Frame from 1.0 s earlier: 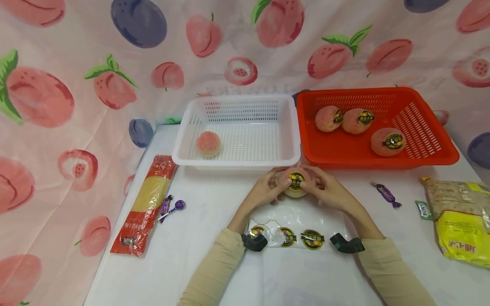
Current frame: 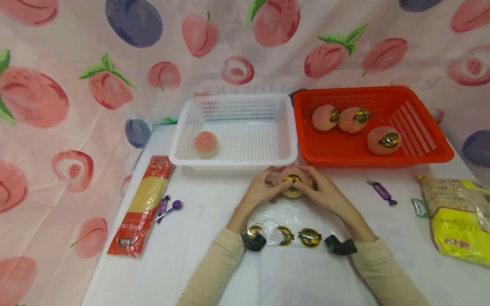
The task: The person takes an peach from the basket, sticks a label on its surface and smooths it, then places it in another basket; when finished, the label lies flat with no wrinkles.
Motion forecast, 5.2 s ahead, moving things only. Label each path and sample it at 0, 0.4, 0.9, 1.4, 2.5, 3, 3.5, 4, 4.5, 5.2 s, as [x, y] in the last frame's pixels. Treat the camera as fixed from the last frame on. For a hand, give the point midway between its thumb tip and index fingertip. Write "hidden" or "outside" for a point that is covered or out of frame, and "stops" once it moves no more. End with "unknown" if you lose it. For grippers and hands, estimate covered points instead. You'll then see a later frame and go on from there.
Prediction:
pink peach with label: [292, 182] [292, 183] [292, 184] [293, 184] [293, 184] [297, 185] [313, 180] [323, 144] [340, 131] [359, 135]
left hand: [289, 177] [286, 180] [285, 182] [285, 181] [296, 178] [299, 179] [314, 173] [321, 136] [340, 122] [362, 127]
right hand: [297, 176] [297, 179] [301, 183] [353, 166] [404, 158] unknown

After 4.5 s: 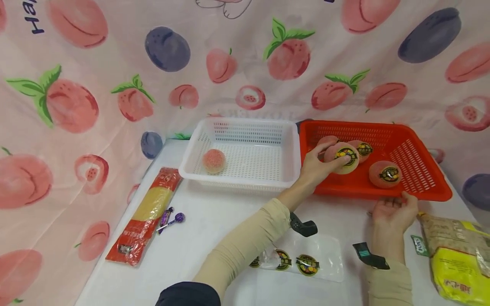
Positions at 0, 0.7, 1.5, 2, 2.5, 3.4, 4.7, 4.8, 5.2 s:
pink peach with label: [342, 158] [361, 164] [358, 173] stops
left hand: [343, 150] [364, 156] [363, 167] [360, 166] [340, 158] [238, 186] [245, 187] [245, 187] [231, 183]

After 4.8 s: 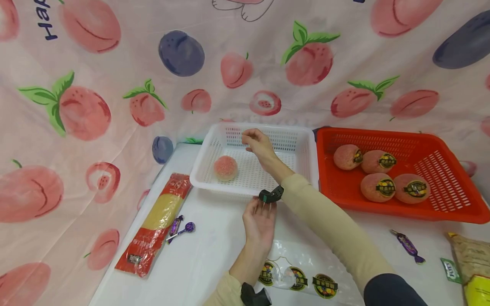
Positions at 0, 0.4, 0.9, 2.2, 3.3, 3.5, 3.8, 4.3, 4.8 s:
pink peach: [225, 168] [225, 168] [225, 167] [226, 161] [304, 181] [310, 203] [309, 223] stops
left hand: [259, 198] [243, 193] [226, 186] [226, 186] [228, 186] [228, 186] [228, 186] [258, 197] [293, 239]
right hand: [243, 136] [230, 150] [226, 157] [229, 151] [315, 172] [322, 194] [322, 213] [318, 214] [318, 215]

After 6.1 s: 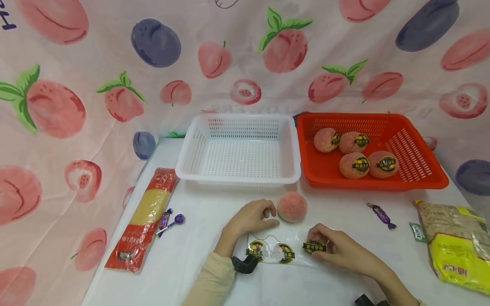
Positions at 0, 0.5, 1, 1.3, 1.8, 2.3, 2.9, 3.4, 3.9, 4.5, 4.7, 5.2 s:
round black and gold label: [315, 247] [299, 213] [297, 211] [296, 211] [295, 208] stops
left hand: [278, 220] [289, 218] [288, 212] [286, 211] [286, 204] [291, 200] [288, 203] [289, 204] [291, 203] [293, 204] [291, 205] [288, 204]
right hand: [310, 247] [297, 212] [306, 211] [306, 210] [305, 209] [306, 212] [305, 213] [306, 214] [306, 213] [306, 211] [306, 211] [325, 197]

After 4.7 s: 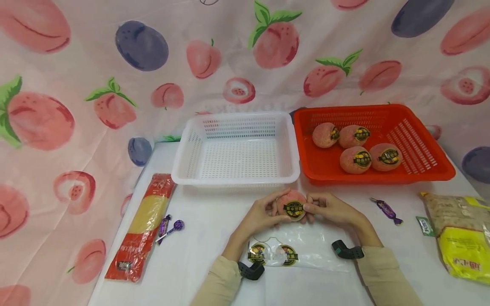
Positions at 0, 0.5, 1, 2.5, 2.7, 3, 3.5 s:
pink peach: [292, 206] [289, 206] [290, 206] [310, 179] [314, 165] [324, 145] [332, 141]
round black and gold label: [294, 210] [292, 208] [293, 209] [310, 181] [316, 167] [326, 143] [335, 138]
left hand: [291, 205] [288, 204] [293, 203] [312, 169] [315, 154] [325, 134] [335, 129]
right hand: [307, 211] [326, 195] [390, 178] unknown

